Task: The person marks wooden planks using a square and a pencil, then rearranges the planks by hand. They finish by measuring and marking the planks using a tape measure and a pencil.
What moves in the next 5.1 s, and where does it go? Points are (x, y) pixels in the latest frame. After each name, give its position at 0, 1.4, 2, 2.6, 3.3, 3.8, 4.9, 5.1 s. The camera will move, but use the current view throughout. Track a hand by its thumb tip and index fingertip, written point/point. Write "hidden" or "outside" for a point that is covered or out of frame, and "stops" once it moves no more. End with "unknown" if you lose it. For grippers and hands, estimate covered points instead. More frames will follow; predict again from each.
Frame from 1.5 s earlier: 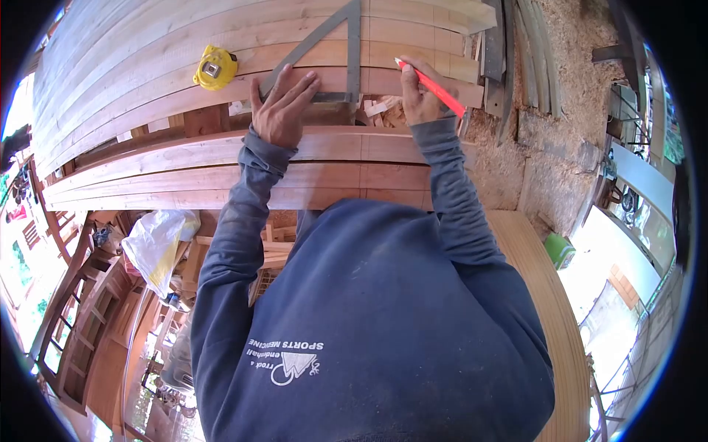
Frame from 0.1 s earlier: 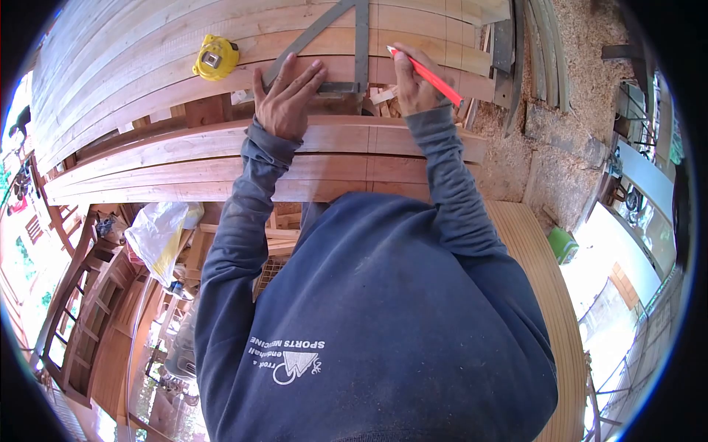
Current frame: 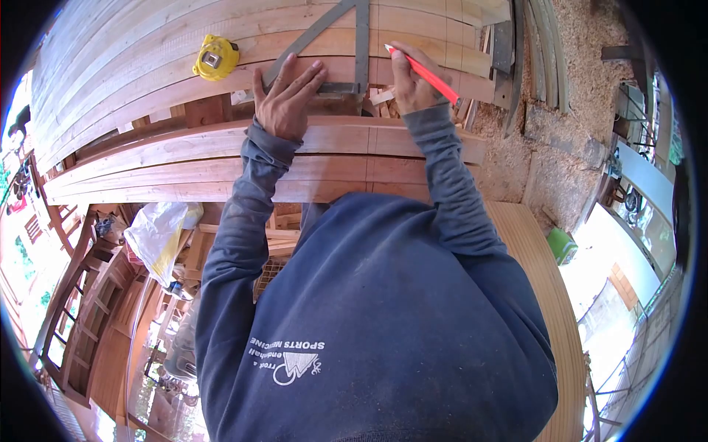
metal triangle square: (313, 33) (314, 29) (311, 33) (312, 32) (311, 41) (246, 229) (100, 262) (81, 262)
red carpenter pencil: (424, 73) (403, 9) (404, 20) outside (431, 134) (472, 234) (81, 224) (54, 222)
left hand: (304, 91)/(325, 69) (299, 90)/(324, 67) (298, 91)/(322, 69) (296, 92)/(324, 68) (305, 96)/(322, 77) (269, 259)/(264, 253) (112, 266)/(107, 262) (90, 262)/(85, 259)
right hand: (399, 53)/(396, 48) outside (376, 13)/(377, 11) outside (407, 116)/(402, 107) (460, 212)/(456, 203) (76, 220)/(75, 215) (51, 220)/(50, 216)

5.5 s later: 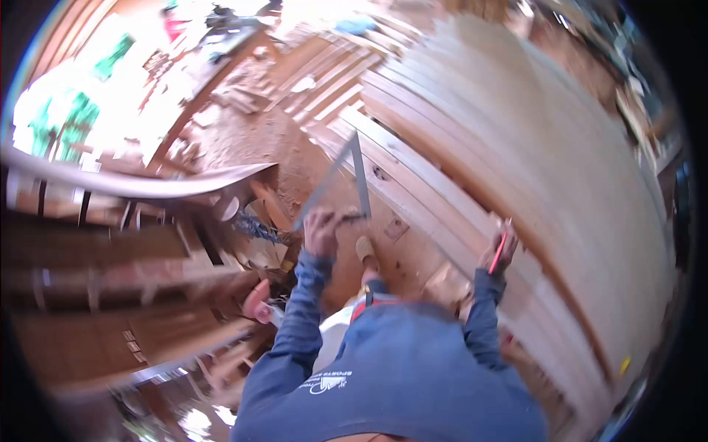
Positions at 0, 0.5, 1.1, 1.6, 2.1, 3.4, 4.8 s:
metal triangle square: (329, 178) (406, 87) (424, 88) stops
red carpenter pencil: (500, 249) (489, 226) (490, 215) (434, 132) (434, 122) (429, 123) (453, 97)
left hand: (337, 228)/(343, 217) (386, 112)/(397, 111) (395, 112)/(412, 111) stops
right hand: (499, 234)/(506, 225) (496, 209)/(513, 208) (500, 200)/(514, 205) (442, 122)/(452, 118) (437, 109)/(447, 108) (434, 112)/(442, 108) (450, 86)/(453, 86)

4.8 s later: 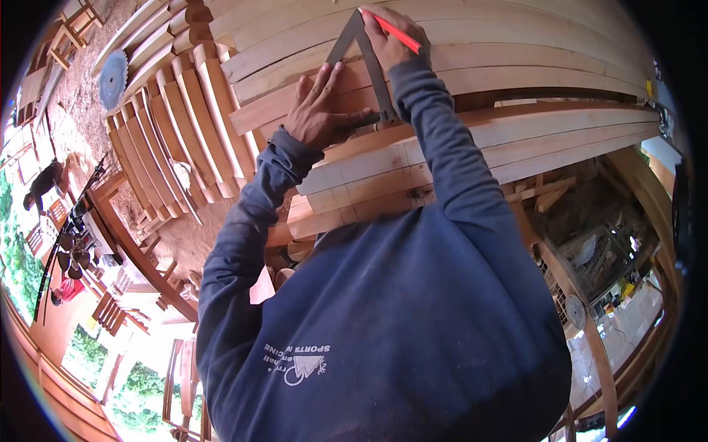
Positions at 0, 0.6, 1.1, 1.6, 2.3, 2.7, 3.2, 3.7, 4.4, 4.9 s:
metal triangle square: (337, 52) (337, 53) (337, 55) (336, 56) (332, 59) stops
red carpenter pencil: (394, 31) (413, 67) (415, 89) (433, 116) (441, 116) (437, 117) (436, 117) (435, 116) (422, 116) (417, 104)
right hand: (369, 18)/(369, 11) (381, 48)/(381, 43) (389, 76)/(387, 68) (405, 96)/(402, 87) (417, 96)/(413, 89) (412, 97)/(410, 89) (411, 97)/(408, 89) (409, 95)/(407, 87) (397, 95)/(394, 87) (386, 84)/(384, 77)

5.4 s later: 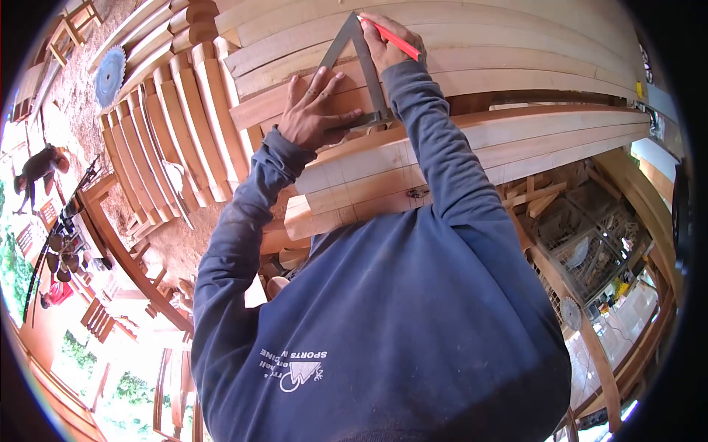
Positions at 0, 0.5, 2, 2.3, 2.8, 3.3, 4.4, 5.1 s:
metal triangle square: (333, 54) (332, 55) (270, 82) (266, 85) stops
red carpenter pencil: (393, 38) (400, 40) (470, 145) (456, 143) (436, 133) (384, 109) (318, 59) (323, 61)
left hand: (342, 135)/(360, 112) (341, 136)/(360, 113) (289, 148)/(303, 131) (285, 151)/(295, 133) stops
right hand: (365, 24)/(366, 16) (368, 22)/(367, 19) (448, 122)/(441, 113) (432, 122)/(424, 112) (406, 111)/(400, 103) (351, 93)/(346, 88) (290, 54)/(292, 47) (292, 60)/(294, 54)

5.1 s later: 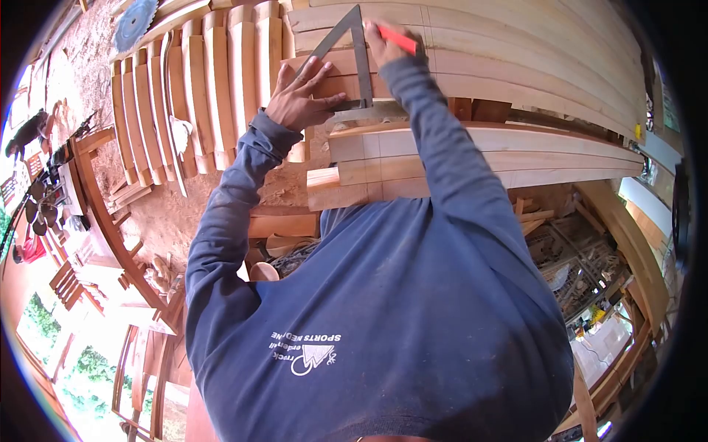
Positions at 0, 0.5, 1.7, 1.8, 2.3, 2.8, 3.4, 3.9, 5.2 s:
red carpenter pencil: (395, 38) (392, 31) (448, 97) (444, 94) (448, 98) (448, 98) (447, 96) (447, 97) (389, 21)
left hand: (328, 116)/(344, 98) (328, 116)/(344, 98) (323, 117)/(339, 97) (323, 117)/(339, 98) (319, 117)/(337, 97) (316, 115)/(337, 97) (317, 115)/(333, 99) (315, 115)/(333, 100) (312, 110)/(331, 100)
right hand: (368, 28)/(369, 24) (371, 18)/(372, 14) (422, 76)/(417, 73) (418, 74)/(413, 71) (422, 77)/(416, 76) (422, 76)/(416, 76) (422, 76)/(415, 72) (421, 76)/(414, 74) (354, 12)/(357, 12)

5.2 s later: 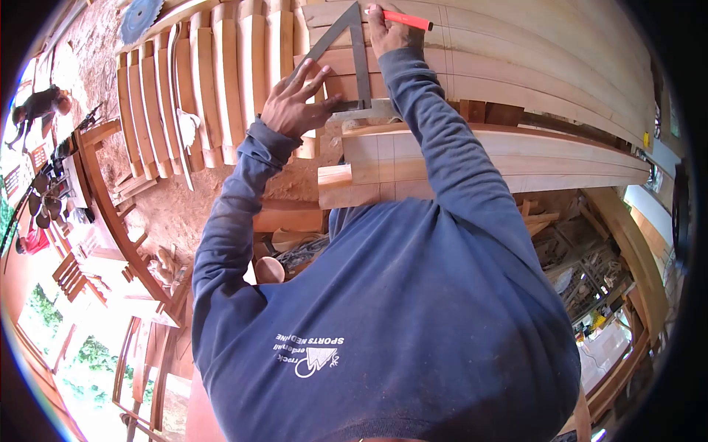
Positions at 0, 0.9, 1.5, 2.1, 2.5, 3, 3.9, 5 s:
metal triangle square: (325, 42) (323, 45) (324, 43) (326, 41) (292, 94) (507, 190) (545, 271) (544, 239)
red carpenter pencil: (403, 19) (392, 41) (395, 23) (413, 108) (505, 183) (538, 222) (545, 303) (548, 281)
long reddish wooden plank: (520, 95) (520, 95) (520, 95) (520, 95) (520, 95) (520, 95) (523, 69) (522, 101)
left hand: (322, 108)/(342, 98) (322, 110)/(340, 100) (323, 111)/(340, 98) (325, 111)/(341, 98) (305, 142)/(311, 132) (441, 222)/(454, 214) (320, 52)/(328, 56) (325, 100)/(333, 103)
right hand: (367, 9)/(370, 9) (366, 28)/(365, 25) (368, 9)/(370, 8) (388, 91)/(387, 88) (491, 165)/(475, 168) (522, 216)/(500, 203) (545, 291)/(538, 277) (548, 266)/(539, 246)

